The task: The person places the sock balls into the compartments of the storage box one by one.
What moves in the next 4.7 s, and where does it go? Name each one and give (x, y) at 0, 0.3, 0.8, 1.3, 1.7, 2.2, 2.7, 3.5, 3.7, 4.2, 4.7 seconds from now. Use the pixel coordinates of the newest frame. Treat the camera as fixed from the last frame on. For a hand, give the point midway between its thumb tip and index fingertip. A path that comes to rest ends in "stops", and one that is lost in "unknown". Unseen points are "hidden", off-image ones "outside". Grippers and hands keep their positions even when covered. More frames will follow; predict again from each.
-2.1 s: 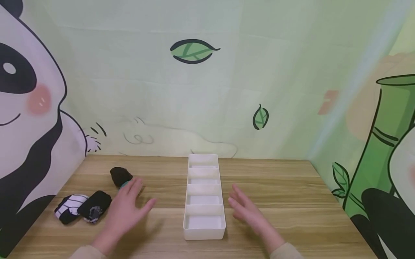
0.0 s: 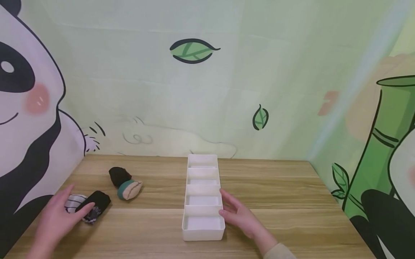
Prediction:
white and black striped sock ball: (73, 204) (73, 204) (73, 204) (69, 207) (68, 207) (68, 207) (68, 207) (64, 206) (61, 205) (67, 198) (82, 192)
left hand: (90, 188) (83, 191) (79, 194) (77, 195) (77, 197) (78, 198) (78, 198) (70, 199) (68, 197) (74, 192) (88, 187)

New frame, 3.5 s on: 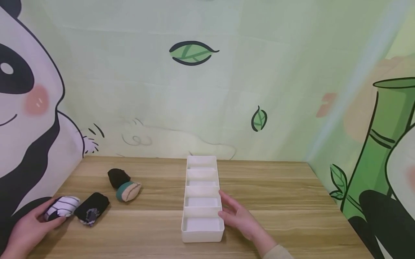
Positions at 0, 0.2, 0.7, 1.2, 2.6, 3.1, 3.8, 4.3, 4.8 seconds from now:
white and black striped sock ball: (62, 208) (59, 207) (66, 200) (81, 194) (139, 189) (159, 187) (180, 173) (188, 167) (193, 160)
left hand: (69, 201) (66, 199) (72, 194) (87, 189) (140, 185) (158, 182) (178, 170) (186, 165) (192, 158)

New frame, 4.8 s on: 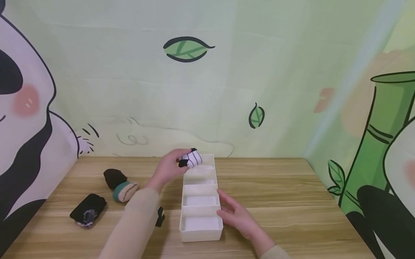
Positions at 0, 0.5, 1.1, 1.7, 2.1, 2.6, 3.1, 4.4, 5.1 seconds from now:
white and black striped sock ball: (191, 159) (194, 156) (195, 157) (198, 159) (199, 165) stops
left hand: (189, 157) (192, 155) (192, 156) (195, 157) (193, 159) (194, 159) (194, 157) (183, 163) (181, 170)

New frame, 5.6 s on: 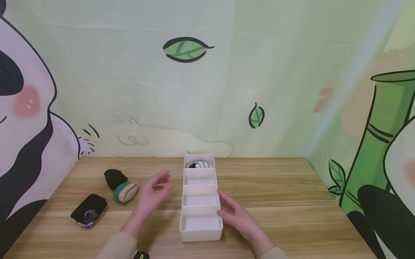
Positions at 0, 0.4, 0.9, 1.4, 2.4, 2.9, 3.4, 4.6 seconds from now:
left hand: (173, 174) (162, 177) (147, 177) (125, 180) (97, 186) (95, 192) (97, 194) (97, 199)

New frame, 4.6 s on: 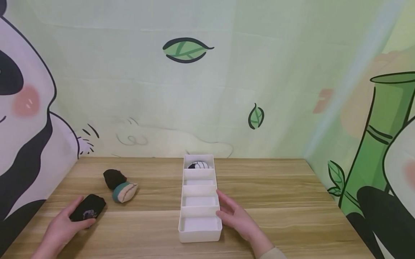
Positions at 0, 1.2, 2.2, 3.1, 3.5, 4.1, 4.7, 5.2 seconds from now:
black sock ball with gray pattern: (88, 209) (88, 208) (101, 206) (125, 200) (135, 198) (149, 192) (165, 182) (178, 176)
left hand: (96, 199) (95, 200) (108, 200) (129, 195) (139, 193) (150, 187) (165, 179) (176, 172)

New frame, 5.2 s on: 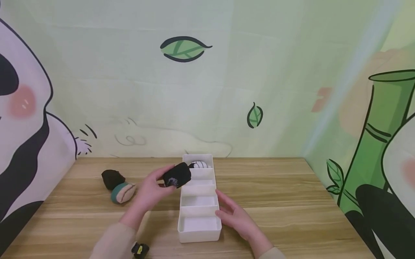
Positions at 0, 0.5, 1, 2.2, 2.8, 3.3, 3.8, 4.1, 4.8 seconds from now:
black sock ball with gray pattern: (177, 176) (185, 171) (193, 172) (199, 174) (200, 176) stops
left hand: (175, 172) (183, 168) (190, 169) (197, 170) (198, 171) (196, 167) (190, 164) (189, 165) (183, 168)

